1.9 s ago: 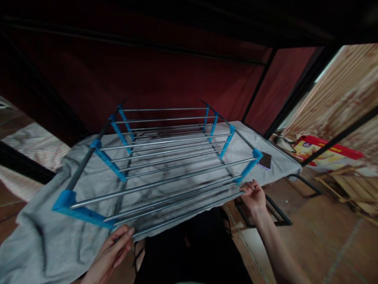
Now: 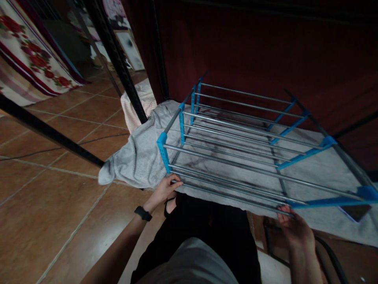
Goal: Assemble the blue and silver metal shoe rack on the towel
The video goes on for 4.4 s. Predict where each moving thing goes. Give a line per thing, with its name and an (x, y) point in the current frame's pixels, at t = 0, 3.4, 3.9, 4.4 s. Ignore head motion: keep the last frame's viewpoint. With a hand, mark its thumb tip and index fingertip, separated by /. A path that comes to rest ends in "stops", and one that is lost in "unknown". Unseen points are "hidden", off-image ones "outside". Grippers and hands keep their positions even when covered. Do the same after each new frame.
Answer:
silver metal rod: (221, 195) (232, 194) (229, 194) (222, 193)
left hand: (183, 183)/(180, 184) (182, 183)/(179, 181) (182, 183)/(179, 180) (178, 180)/(176, 177)
right hand: (292, 217)/(292, 210) (292, 208)/(293, 208) (292, 209)/(292, 211) (289, 213)/(290, 212)

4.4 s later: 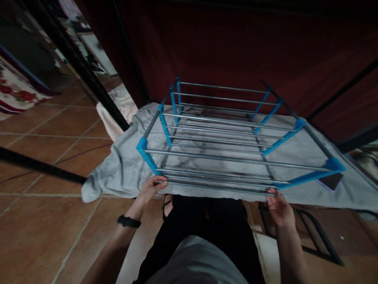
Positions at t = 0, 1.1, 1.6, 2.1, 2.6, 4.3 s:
left hand: (169, 183)/(166, 180) (164, 180)/(162, 181) (164, 180)/(161, 182) (166, 184)/(161, 184) (168, 183)/(165, 185) (174, 190)/(175, 188)

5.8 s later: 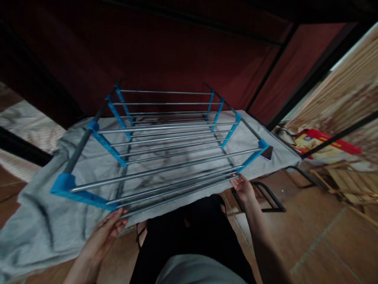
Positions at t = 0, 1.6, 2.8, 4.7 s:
silver metal rod: (189, 196) (218, 185) (212, 158) (188, 200)
right hand: (240, 176)/(240, 175) (222, 184)/(217, 180) (232, 185)/(227, 184) (240, 190)/(236, 185)

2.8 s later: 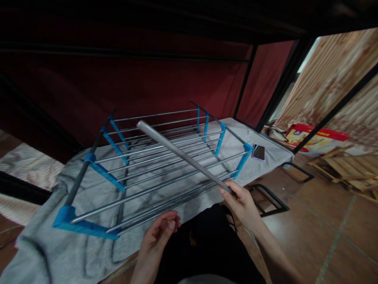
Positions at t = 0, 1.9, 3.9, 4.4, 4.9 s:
silver metal rod: (201, 169) (189, 215) (188, 210) (187, 211) (186, 214)
right hand: (222, 191)/(218, 191) (238, 195)/(233, 191) (232, 183)/(232, 182) (232, 183)/(232, 183) (237, 190)/(238, 188)

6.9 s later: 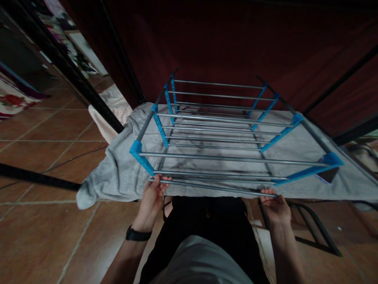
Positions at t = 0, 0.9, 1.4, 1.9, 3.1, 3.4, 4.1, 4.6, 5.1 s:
silver metal rod: (209, 188) (211, 190) (212, 191) (216, 188) (196, 193) (184, 185) (187, 161) (219, 161) (224, 197)
right hand: (278, 197)/(274, 192) (273, 192)/(277, 193) (274, 192)/(278, 195) (263, 188)/(266, 187) (236, 195)/(232, 193) (235, 198)/(226, 202) (234, 216)/(230, 224) (242, 208)/(238, 208) (253, 199)/(248, 192)

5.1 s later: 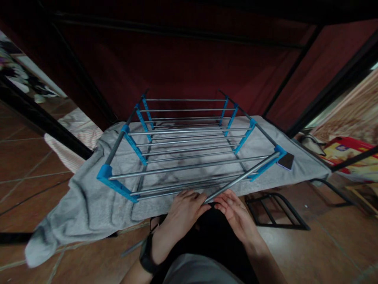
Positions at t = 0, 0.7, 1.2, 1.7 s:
left hand: (208, 208)/(206, 205) (189, 208)/(191, 206) (176, 212)/(175, 212) (173, 212)/(174, 213)
right hand: (228, 199)/(224, 193) (234, 190)/(234, 194) (241, 188)/(241, 188) (244, 187)/(243, 188)

